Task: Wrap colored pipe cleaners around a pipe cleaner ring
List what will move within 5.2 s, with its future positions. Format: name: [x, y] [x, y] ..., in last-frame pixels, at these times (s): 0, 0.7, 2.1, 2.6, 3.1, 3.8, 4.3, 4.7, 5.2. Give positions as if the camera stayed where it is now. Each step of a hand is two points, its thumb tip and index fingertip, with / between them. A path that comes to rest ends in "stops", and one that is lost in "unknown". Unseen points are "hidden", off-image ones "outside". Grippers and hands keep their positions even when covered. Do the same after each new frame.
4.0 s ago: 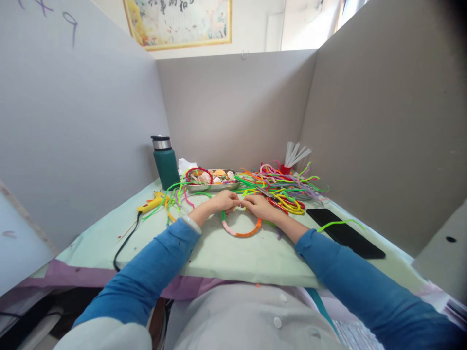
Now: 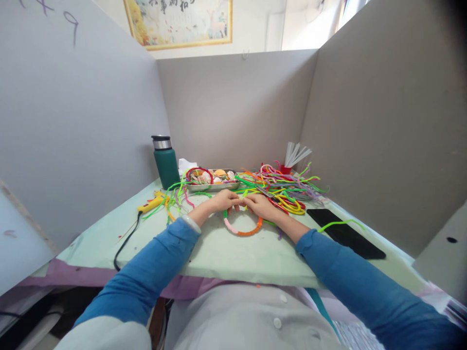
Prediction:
left hand: [247, 201]/[241, 209] [245, 200]/[242, 209] [238, 201]/[238, 206] [240, 199]/[238, 204] [242, 197]/[238, 197] [241, 197]/[242, 197] [241, 200]/[242, 199] [242, 200]/[242, 201] [242, 200]/[239, 201]

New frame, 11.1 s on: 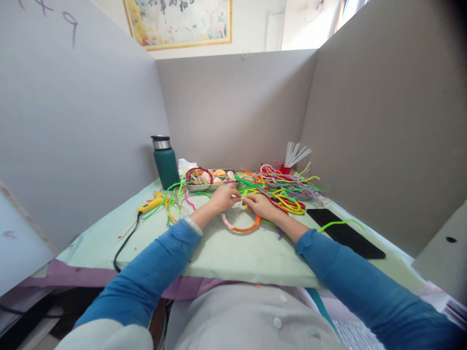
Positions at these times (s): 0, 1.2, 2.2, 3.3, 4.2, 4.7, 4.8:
left hand: [241, 198]/[241, 198] [241, 202]/[240, 204] stops

